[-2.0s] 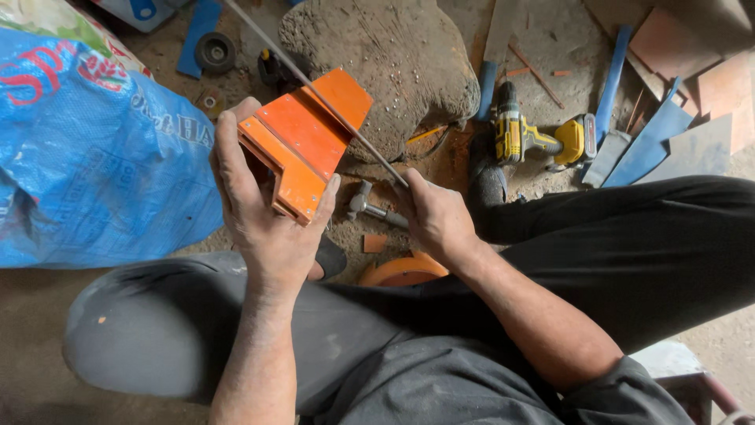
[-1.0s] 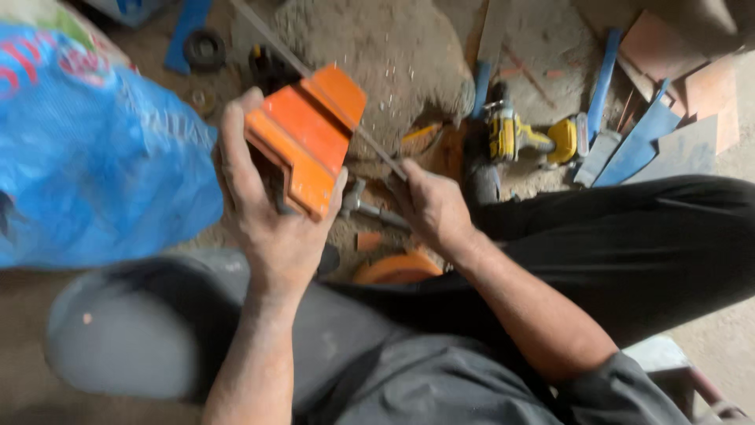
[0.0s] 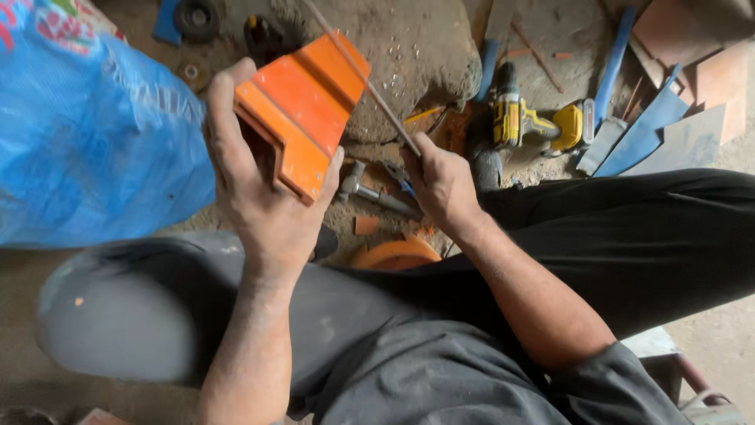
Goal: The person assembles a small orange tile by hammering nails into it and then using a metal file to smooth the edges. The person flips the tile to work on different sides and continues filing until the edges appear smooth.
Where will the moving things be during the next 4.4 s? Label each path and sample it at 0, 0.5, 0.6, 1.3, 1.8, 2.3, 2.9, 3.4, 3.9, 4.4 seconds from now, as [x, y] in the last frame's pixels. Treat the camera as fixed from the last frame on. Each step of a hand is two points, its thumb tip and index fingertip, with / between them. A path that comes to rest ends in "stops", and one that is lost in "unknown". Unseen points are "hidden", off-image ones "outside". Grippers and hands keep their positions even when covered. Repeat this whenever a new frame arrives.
orange riveted tile assembly: [302, 112] [286, 133] [283, 129] [287, 120] [293, 135] [345, 171] [353, 173] [407, 187] [376, 181] [297, 75]
long metal file: [366, 80] [333, 93] [336, 85] [312, 86] [344, 88] [337, 83] [357, 93] [357, 68] [372, 73] [365, 84]
left hand: [332, 154]/[228, 103] [322, 169]/[187, 117] [320, 167]/[187, 110] [326, 162]/[212, 109] [332, 179]/[201, 130] [373, 201]/[307, 150] [383, 199]/[316, 154] [434, 238]/[411, 225] [401, 225]/[348, 154] [331, 122]/[229, 28]
right hand: [402, 160]/[412, 161] [397, 175]/[408, 167] [396, 173]/[404, 171] [395, 164]/[401, 155] [403, 169]/[408, 163] [391, 176]/[407, 166] [400, 173]/[413, 167] [405, 171]/[409, 149] [411, 157]/[420, 155] [412, 155]/[419, 154]

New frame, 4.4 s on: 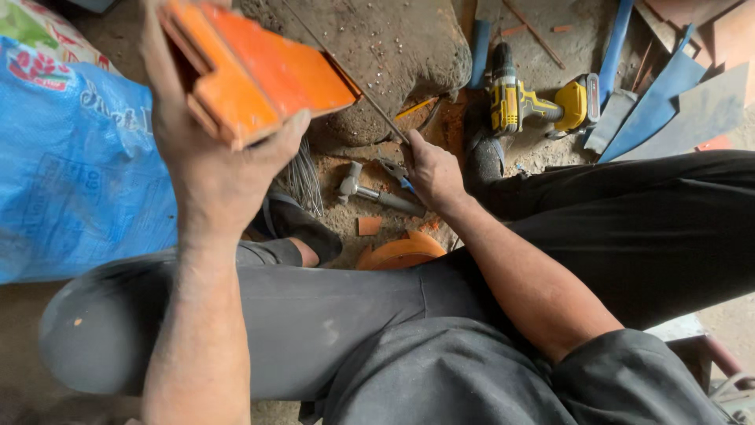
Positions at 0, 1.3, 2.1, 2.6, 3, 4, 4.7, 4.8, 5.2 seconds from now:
orange riveted tile assembly: [254, 73] [248, 65] [243, 81] [255, 81] [252, 76] [257, 136] [263, 129] [266, 133] [269, 146]
long metal file: [348, 74] [365, 72] [359, 78] [361, 79] [359, 81] [346, 87] [349, 87] [351, 85] [350, 104]
left hand: [296, 119]/[174, 31] [300, 128]/[155, 45] [306, 133]/[159, 51] [306, 133]/[174, 50] [304, 132]/[169, 51] [314, 175]/[215, 85] [328, 166]/[231, 95] stops
right hand: [402, 144]/[409, 143] [402, 137]/[406, 137] [403, 136]/[408, 134] [403, 134]/[409, 137] [405, 145]/[409, 143] [394, 159]/[403, 157] [392, 150]/[399, 146] [390, 147]/[397, 148] [394, 155]/[397, 147]

